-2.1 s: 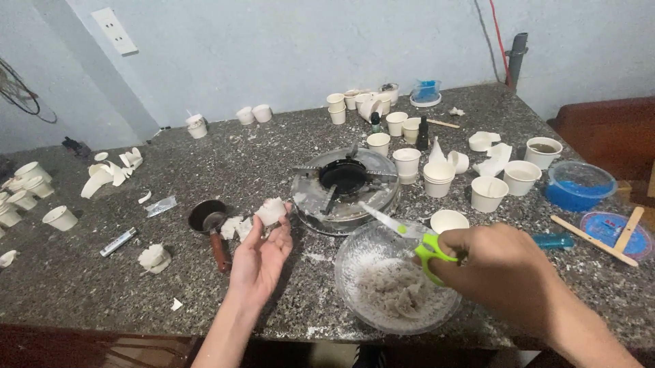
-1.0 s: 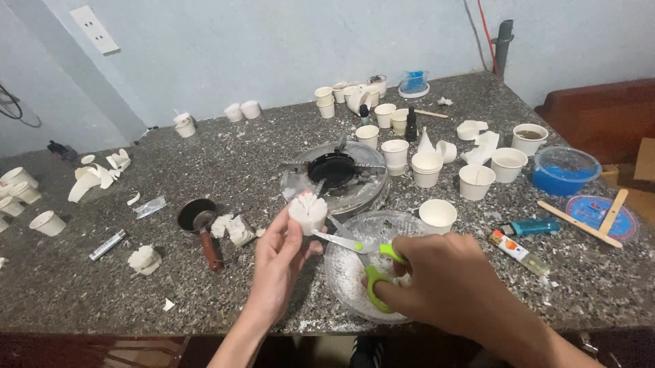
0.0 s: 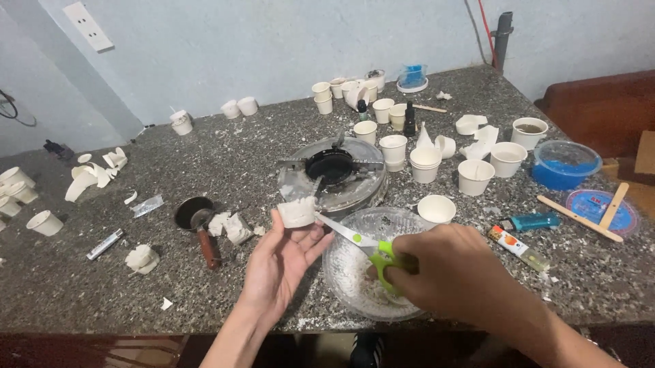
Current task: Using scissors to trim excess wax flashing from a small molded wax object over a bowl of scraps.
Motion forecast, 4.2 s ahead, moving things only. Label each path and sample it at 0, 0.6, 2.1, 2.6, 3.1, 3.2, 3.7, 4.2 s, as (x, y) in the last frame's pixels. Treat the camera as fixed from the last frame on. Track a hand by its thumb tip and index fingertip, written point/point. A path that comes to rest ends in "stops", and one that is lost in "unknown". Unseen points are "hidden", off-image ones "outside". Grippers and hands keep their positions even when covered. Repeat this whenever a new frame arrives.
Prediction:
white molded wax piece: (297, 212) (291, 208) (298, 216) (304, 215) (303, 212) (299, 211) (311, 215) (307, 219)
left hand: (274, 212)/(308, 205) (272, 212)/(300, 204) (277, 213)/(312, 210) (276, 208)/(310, 193) (280, 205)/(310, 198) (277, 206)/(304, 193) (300, 215)/(313, 193) (301, 222)/(311, 192)
right hand: (386, 273)/(423, 282) (380, 266)/(410, 284) (389, 262)/(425, 268) (368, 273)/(413, 280) (373, 272)/(420, 278) (370, 273)/(421, 276) (380, 274)/(421, 274) (372, 276)/(415, 273)

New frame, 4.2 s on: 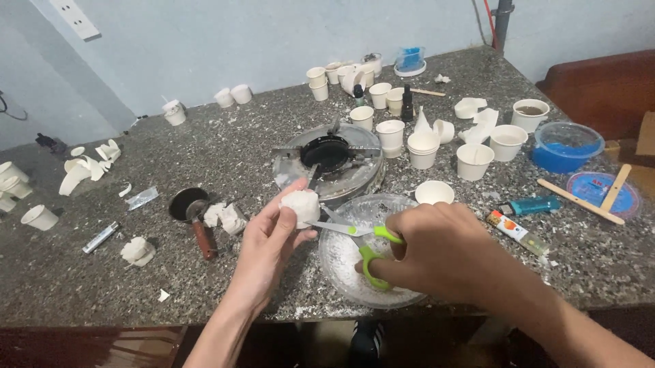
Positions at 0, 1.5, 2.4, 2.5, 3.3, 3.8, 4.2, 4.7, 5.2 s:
left hand: (293, 211)/(304, 181) (297, 217)/(297, 192) (283, 211)/(289, 190) (284, 211)/(288, 192) (275, 209)/(290, 188) (271, 200)/(300, 186) (298, 217)/(303, 188) (288, 220)/(301, 194) (275, 208)/(297, 182)
right hand: (368, 264)/(411, 260) (374, 269)/(404, 269) (374, 269)/(409, 265) (372, 266)/(404, 266) (361, 259)/(386, 282) (367, 261)/(415, 264) (373, 266)/(414, 264) (380, 254)/(429, 253) (364, 259)/(418, 259)

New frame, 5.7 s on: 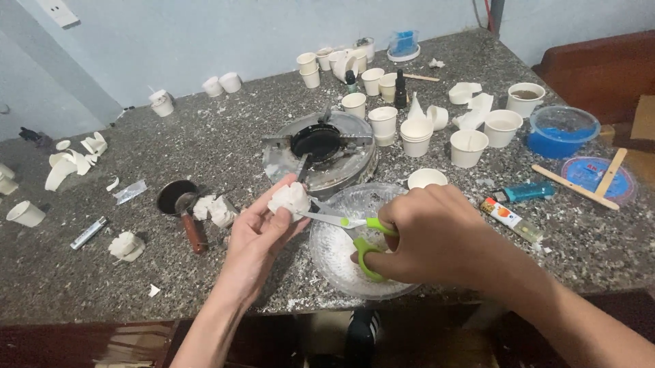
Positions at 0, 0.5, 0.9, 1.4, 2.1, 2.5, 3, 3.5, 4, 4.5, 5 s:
green-handled scissors: (345, 222) (348, 227) (345, 218) (345, 219) (348, 228) (351, 227) (357, 207) (347, 218) (352, 227) (351, 224) (356, 216)
white molded wax piece: (291, 200) (290, 207) (283, 202) (284, 201) (292, 208) (289, 209) (275, 198) (287, 198) (303, 203) (293, 204) (284, 203)
left hand: (291, 213)/(292, 177) (291, 223)/(294, 184) (272, 210)/(287, 177) (278, 211)/(287, 173) (291, 220)/(304, 183) (290, 221)/(300, 186) (260, 198)/(282, 174) (274, 204)/(290, 208) (303, 216)/(308, 184) (291, 213)/(304, 192) (258, 202)/(292, 184)
right hand: (371, 259)/(408, 250) (381, 253)/(426, 247) (373, 240)/(420, 251) (372, 247)/(420, 243) (376, 262)/(422, 249) (387, 252)/(433, 244) (383, 236)/(421, 249) (385, 249)/(416, 240) (374, 263)/(412, 254) (383, 246)/(427, 250) (375, 250)/(429, 243)

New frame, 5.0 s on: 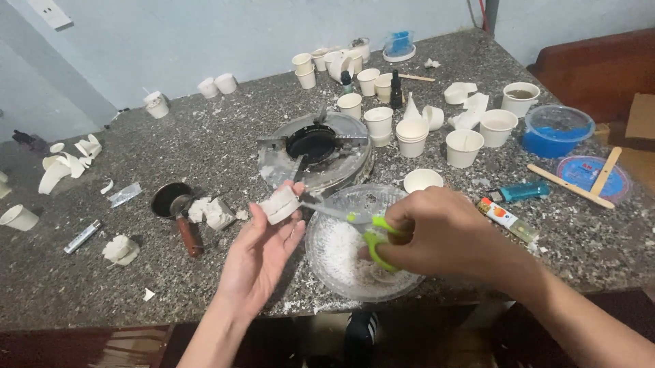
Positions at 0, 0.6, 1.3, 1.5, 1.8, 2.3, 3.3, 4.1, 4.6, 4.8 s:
green-handled scissors: (352, 218) (345, 231) (335, 228) (334, 227) (340, 228) (342, 225) (339, 219) (341, 227) stops
white molded wax piece: (279, 204) (291, 210) (283, 204) (275, 203) (280, 203) (285, 201) (279, 196) (280, 196) (288, 196) (291, 197)
left hand: (253, 204)/(288, 185) (288, 221)/(297, 184) (273, 209)/(287, 187) (253, 202)/(283, 184) (256, 204)/(285, 181) (270, 206)/(284, 175) (276, 208)/(280, 174) (264, 202)/(284, 170) (280, 204)/(284, 167) (286, 208)/(289, 169)
right hand: (371, 251)/(425, 244) (373, 266)/(402, 259) (358, 253)/(390, 259) (363, 251)/(401, 263) (366, 261)/(401, 263) (371, 261)/(402, 260) (366, 243)/(397, 252) (361, 261)/(396, 261) (360, 260)/(402, 259) (357, 262)/(397, 260)

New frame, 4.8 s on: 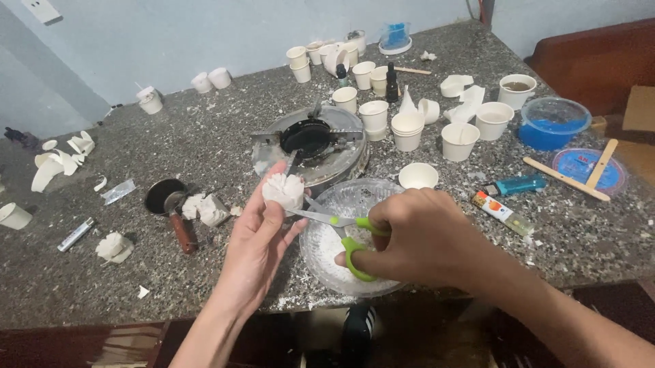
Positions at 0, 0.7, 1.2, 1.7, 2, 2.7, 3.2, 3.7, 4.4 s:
white molded wax piece: (283, 192) (275, 190) (277, 188) (284, 195) (287, 195) (273, 187) (265, 186) (283, 183) (276, 181)
left hand: (278, 204)/(282, 164) (252, 186)/(283, 179) (253, 187)/(280, 168) (284, 206)/(275, 170) (289, 208)/(280, 177) (262, 195)/(266, 167) (248, 185)/(252, 178) (262, 188)/(262, 165) (256, 184)/(271, 176)
right hand: (351, 258)/(391, 255) (356, 235)/(389, 257) (349, 258)/(399, 255) (352, 259)/(401, 257) (346, 265)/(407, 254) (359, 232)/(394, 245) (359, 247)/(382, 254) (357, 241)/(378, 253) (367, 240)/(393, 261)

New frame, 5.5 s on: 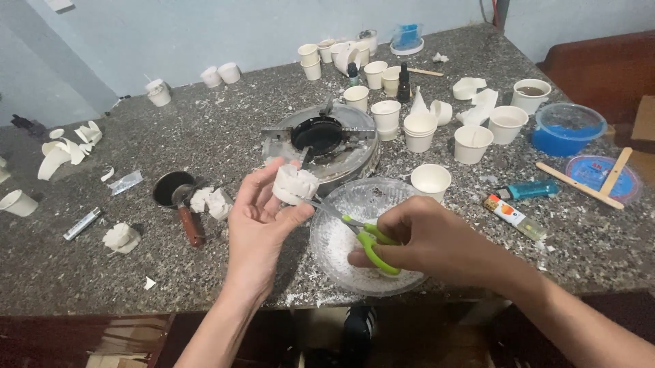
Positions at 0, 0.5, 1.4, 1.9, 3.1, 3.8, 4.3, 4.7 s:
left hand: (314, 209)/(280, 162) (297, 194)/(275, 161) (297, 191)/(271, 154) (320, 209)/(283, 166) (306, 206)/(274, 161) (306, 197)/(277, 156) (300, 210)/(288, 163) (303, 216)/(282, 167)
right hand: (372, 255)/(396, 273) (371, 242)/(391, 267) (374, 250)/(390, 266) (363, 255)/(392, 270) (352, 254)/(403, 258) (361, 244)/(388, 269) (374, 251)/(407, 257) (355, 266)/(406, 264)

